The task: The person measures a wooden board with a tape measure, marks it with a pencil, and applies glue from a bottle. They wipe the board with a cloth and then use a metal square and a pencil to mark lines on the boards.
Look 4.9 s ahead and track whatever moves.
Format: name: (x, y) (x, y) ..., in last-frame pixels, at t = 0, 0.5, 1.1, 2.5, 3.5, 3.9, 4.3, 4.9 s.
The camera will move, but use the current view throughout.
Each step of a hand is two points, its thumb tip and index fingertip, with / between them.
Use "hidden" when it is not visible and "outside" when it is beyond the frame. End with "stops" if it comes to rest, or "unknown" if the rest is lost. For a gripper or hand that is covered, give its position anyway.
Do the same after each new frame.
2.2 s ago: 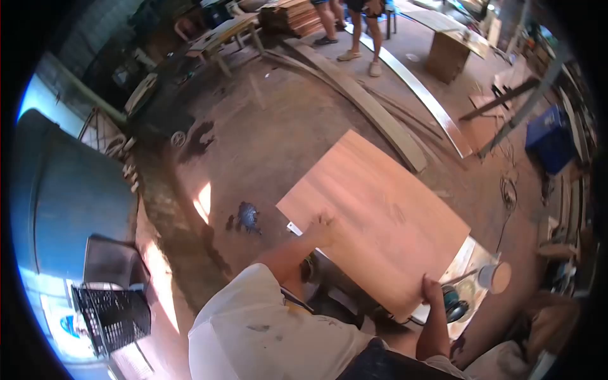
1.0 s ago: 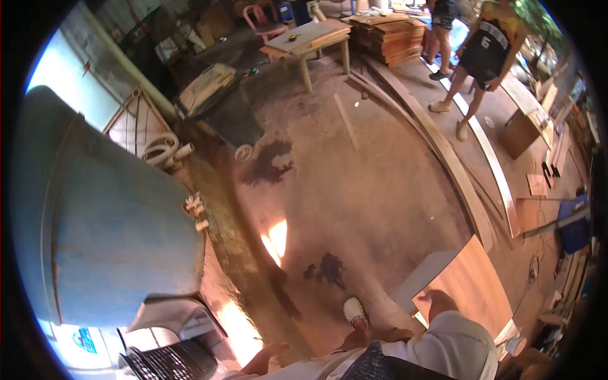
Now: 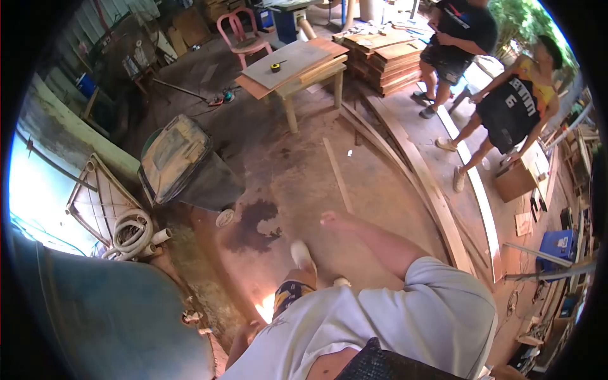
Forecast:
yellow tape measure: (275, 67) (275, 67) (273, 65) (259, 70) (287, 85) (283, 90) (275, 79) (289, 76)
left hand: (261, 325)/(261, 323) (236, 145)/(238, 146) (242, 93)/(243, 95) (257, 65)/(254, 68) (255, 70)/(249, 66) (260, 73)/(257, 70) (249, 69)/(245, 66) (245, 90)/(247, 89)
right hand: (322, 224)/(325, 217) (313, 145)/(318, 145) (274, 69)/(273, 61) (256, 67)/(261, 65) (285, 91)/(290, 87) (279, 88)/(284, 88) (273, 76)/(283, 77) (286, 75)/(296, 72)

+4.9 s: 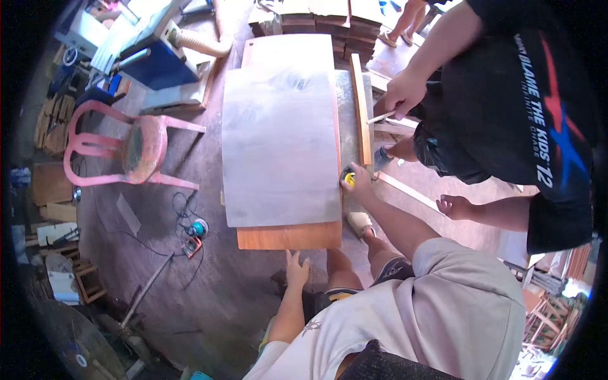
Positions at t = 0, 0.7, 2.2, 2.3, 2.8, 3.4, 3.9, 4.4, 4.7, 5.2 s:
gray wooden board: (281, 145) (281, 145) (281, 145) (281, 145) (281, 145) (281, 143) (284, 151) (279, 176) stops
pale pencil: (381, 118) hidden (334, 248) (342, 243) (346, 220) (334, 193) (344, 198) (352, 204) (366, 134) hidden
long wooden stick: (360, 108) (360, 108) (360, 108) (360, 108) (360, 108) (360, 108) (360, 108) (360, 108) (360, 108) (325, 77)
left hand: (306, 260)/(295, 251) (352, 185)/(341, 174) (333, 279)/(337, 278) (343, 269)/(344, 270) (305, 249)/(292, 246) (240, 209)/(223, 212) (247, 219)/(232, 224) (274, 255)/(262, 266) (282, 251)/(269, 259) (292, 248)/(276, 259)
right hand: (344, 181)/(355, 161) (408, 240)/(406, 220) (354, 219)/(329, 200) (367, 249)/(349, 240) (364, 233)/(367, 230) (337, 202)/(337, 197) (346, 203)/(345, 200) (365, 207)/(361, 203) (364, 145)/(373, 135) (341, 113)/(349, 106)

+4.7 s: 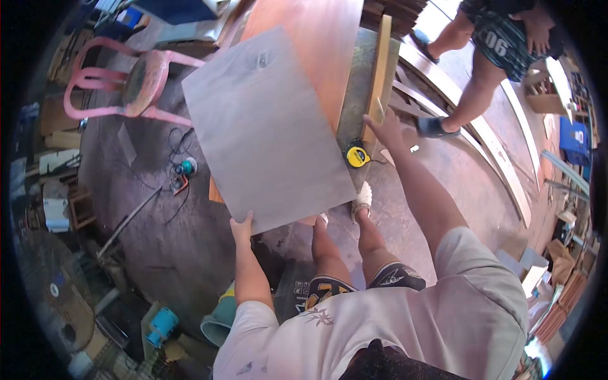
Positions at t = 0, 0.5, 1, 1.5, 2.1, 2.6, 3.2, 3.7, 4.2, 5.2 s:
gray wooden board: (268, 133) (272, 129) (271, 131) (280, 130) stops
yellow tape measure: (357, 156) (357, 156) (359, 150) (341, 159) (343, 225) (389, 176) (322, 249) (307, 259) (392, 107) (376, 88)
pale pencil: (381, 107) hidden hidden hidden hidden hidden hidden hidden hidden outside
long wooden stick: (379, 78) (339, 29) (345, 49) stops
left hand: (251, 211)/(237, 216) (262, 211)/(246, 218) (257, 212)/(247, 217) (267, 214)/(248, 214) (341, 226)/(328, 220) (245, 209)/(244, 207) (314, 222)/(323, 228) (305, 230)/(312, 243) (322, 152)/(306, 137) (320, 191)/(290, 161)
right hand: (371, 118)/(386, 109) (351, 74)/(365, 69) (364, 168)/(369, 133) (350, 176)/(343, 139) (347, 242)/(331, 214) (401, 184)/(385, 163) (334, 242)/(331, 229) (359, 193)/(358, 181) (383, 118)/(397, 109) outside

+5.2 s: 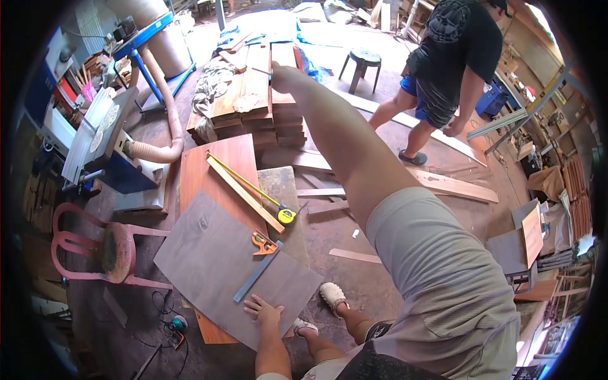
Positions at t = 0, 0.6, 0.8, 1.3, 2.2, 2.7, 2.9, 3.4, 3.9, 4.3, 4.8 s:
pale pencil: (263, 71) (271, 68) (274, 70) (260, 73) (247, 72) (248, 89) (250, 135) (264, 257) (289, 193) (310, 204) (332, 215)
orange combination square: (264, 246) (264, 246) (264, 246) (264, 246) (264, 246) (264, 246) (264, 246) (263, 249) (285, 197) stops
right hand: (278, 78)/(276, 70) (288, 72)/(285, 61) (290, 74)/(285, 62) (278, 76)/(270, 63) (263, 73)/(259, 61) (254, 100)/(255, 99) (264, 186)/(261, 181) (273, 263)/(265, 251) (278, 200)/(277, 199) (290, 207)/(288, 200) (332, 220)/(329, 213)

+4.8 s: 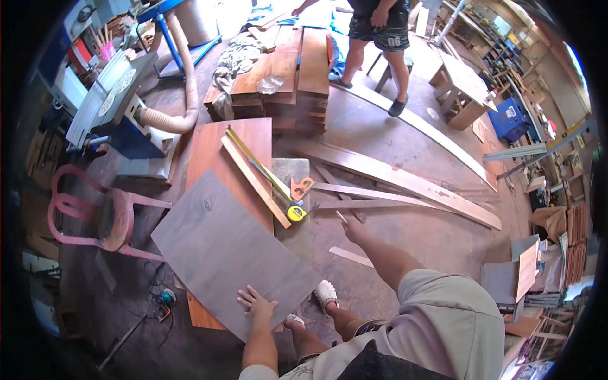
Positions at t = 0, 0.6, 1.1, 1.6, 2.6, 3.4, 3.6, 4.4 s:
pale pencil: (342, 218) (354, 214) (367, 142) (389, 101) (358, 248) (327, 288) (329, 284) (329, 281)
steel try square with dark handle: hidden hidden hidden hidden (344, 229) (303, 271) stops
right hand: (342, 224)/(339, 216) (351, 221)/(353, 207) (354, 146)/(352, 142) (378, 103)/(375, 112) (347, 249)/(346, 252) (315, 291)/(319, 294) (317, 287)/(319, 292) (319, 284)/(321, 292)

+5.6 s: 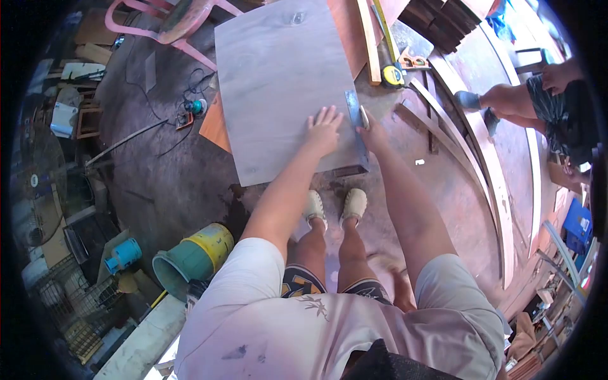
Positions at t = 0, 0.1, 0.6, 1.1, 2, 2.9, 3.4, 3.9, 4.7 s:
pale pencil: (364, 117) (364, 117) (366, 119) (359, 118) (358, 113) (359, 117) (379, 169) (374, 165) (375, 165)
steel try square with dark handle: (357, 135) (358, 135) (359, 134) (354, 125) (361, 121) (359, 132) (359, 141) (360, 136) (359, 133)
left hand: (336, 134)/(340, 113) (311, 135)/(303, 113) (220, 89)/(215, 87) (227, 123)/(229, 122) (242, 147)/(236, 149) (357, 163)/(354, 119) (362, 148)/(354, 104) (360, 151)/(354, 105) unknown
right hand: (357, 128)/(363, 106) (358, 129)/(363, 107) (360, 130)/(365, 112) (358, 129)/(361, 107) (366, 117)/(364, 112) (362, 127)/(363, 110) (370, 171)/(374, 173) (364, 165)/(360, 171) (364, 165)/(360, 170)

